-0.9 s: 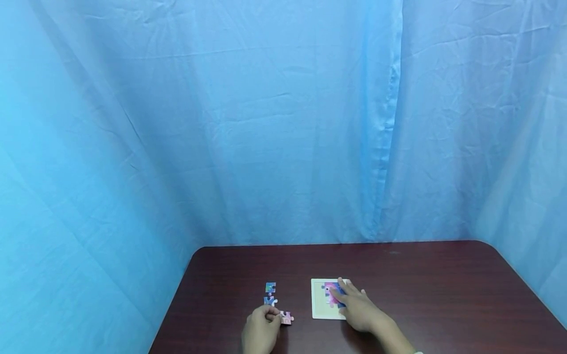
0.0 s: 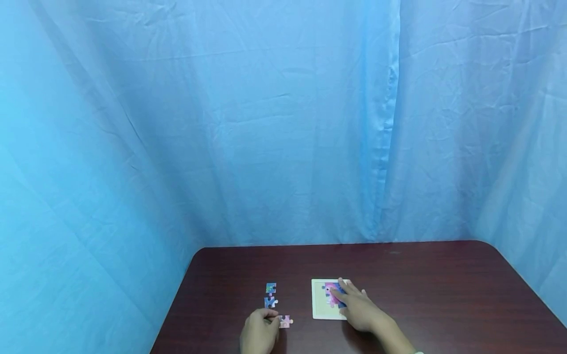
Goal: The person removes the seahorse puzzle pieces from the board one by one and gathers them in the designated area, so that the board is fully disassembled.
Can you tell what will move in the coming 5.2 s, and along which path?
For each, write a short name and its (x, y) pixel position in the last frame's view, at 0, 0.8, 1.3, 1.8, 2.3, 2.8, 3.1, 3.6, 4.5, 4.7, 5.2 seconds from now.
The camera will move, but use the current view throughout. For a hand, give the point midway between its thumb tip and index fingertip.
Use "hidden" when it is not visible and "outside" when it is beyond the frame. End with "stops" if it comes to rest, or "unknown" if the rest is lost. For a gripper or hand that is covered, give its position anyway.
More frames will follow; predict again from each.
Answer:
left hand: (285, 314) (309, 314) (318, 312) (324, 310) (330, 309) (331, 304) (332, 303) stops

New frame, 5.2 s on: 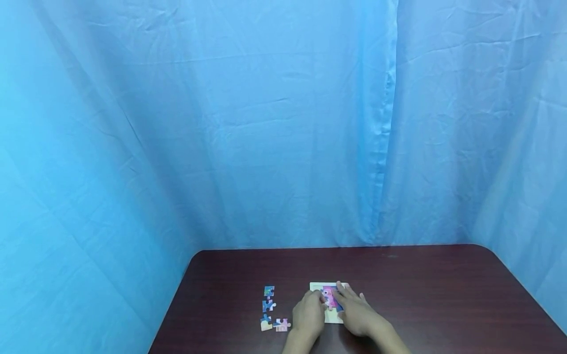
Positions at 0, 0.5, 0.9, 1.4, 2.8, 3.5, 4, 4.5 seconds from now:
pink seahorse body puzzle piece: (332, 303) (332, 303) (332, 302) (331, 300) (319, 302) (307, 300) (297, 300) (288, 301)
left hand: (329, 302) (330, 301) (330, 302) (331, 300) (321, 301) (312, 302) (302, 301) (293, 302)

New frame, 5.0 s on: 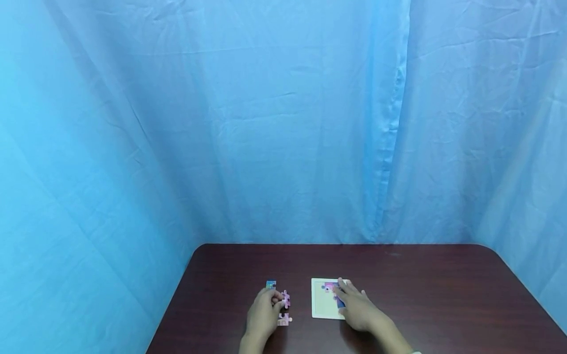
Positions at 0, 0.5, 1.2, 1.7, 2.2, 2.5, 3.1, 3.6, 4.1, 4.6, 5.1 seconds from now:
left hand: (288, 300) (285, 301) (284, 301) (284, 301) (285, 301) (292, 301) (310, 301) (319, 300) (325, 296) (330, 296) (332, 298)

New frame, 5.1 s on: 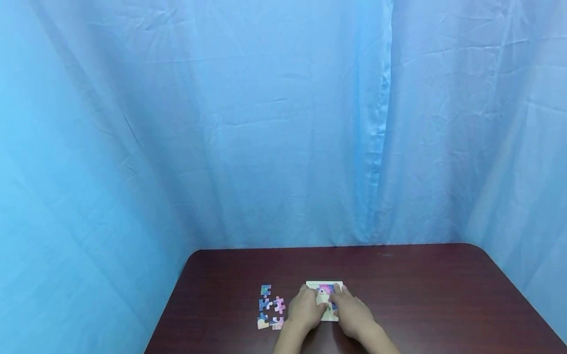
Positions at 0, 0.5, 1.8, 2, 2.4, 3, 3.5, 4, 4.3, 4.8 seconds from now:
pink seahorse head puzzle piece: (324, 289) (324, 289) (324, 289) (325, 289) (325, 289) (316, 286) (299, 283) (293, 285) (289, 287) (282, 288)
left hand: (326, 299) (325, 295) (319, 290) (320, 288) (321, 287) (313, 283) (299, 282) (289, 287) (286, 287) (279, 289)

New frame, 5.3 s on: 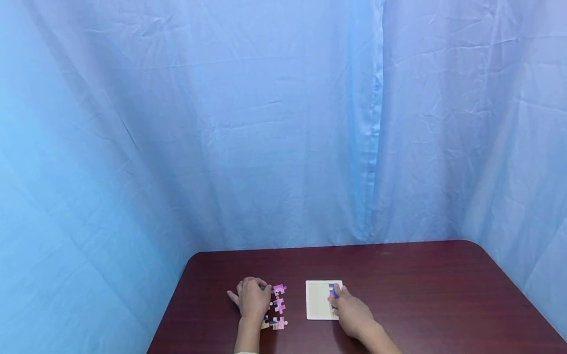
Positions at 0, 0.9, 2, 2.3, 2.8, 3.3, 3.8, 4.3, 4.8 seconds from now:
left hand: (274, 285) (298, 288) (329, 310) (329, 309) (328, 308) (330, 310) (338, 313) stops
right hand: (335, 303) (335, 302) (336, 300) (336, 299) (344, 288) stops

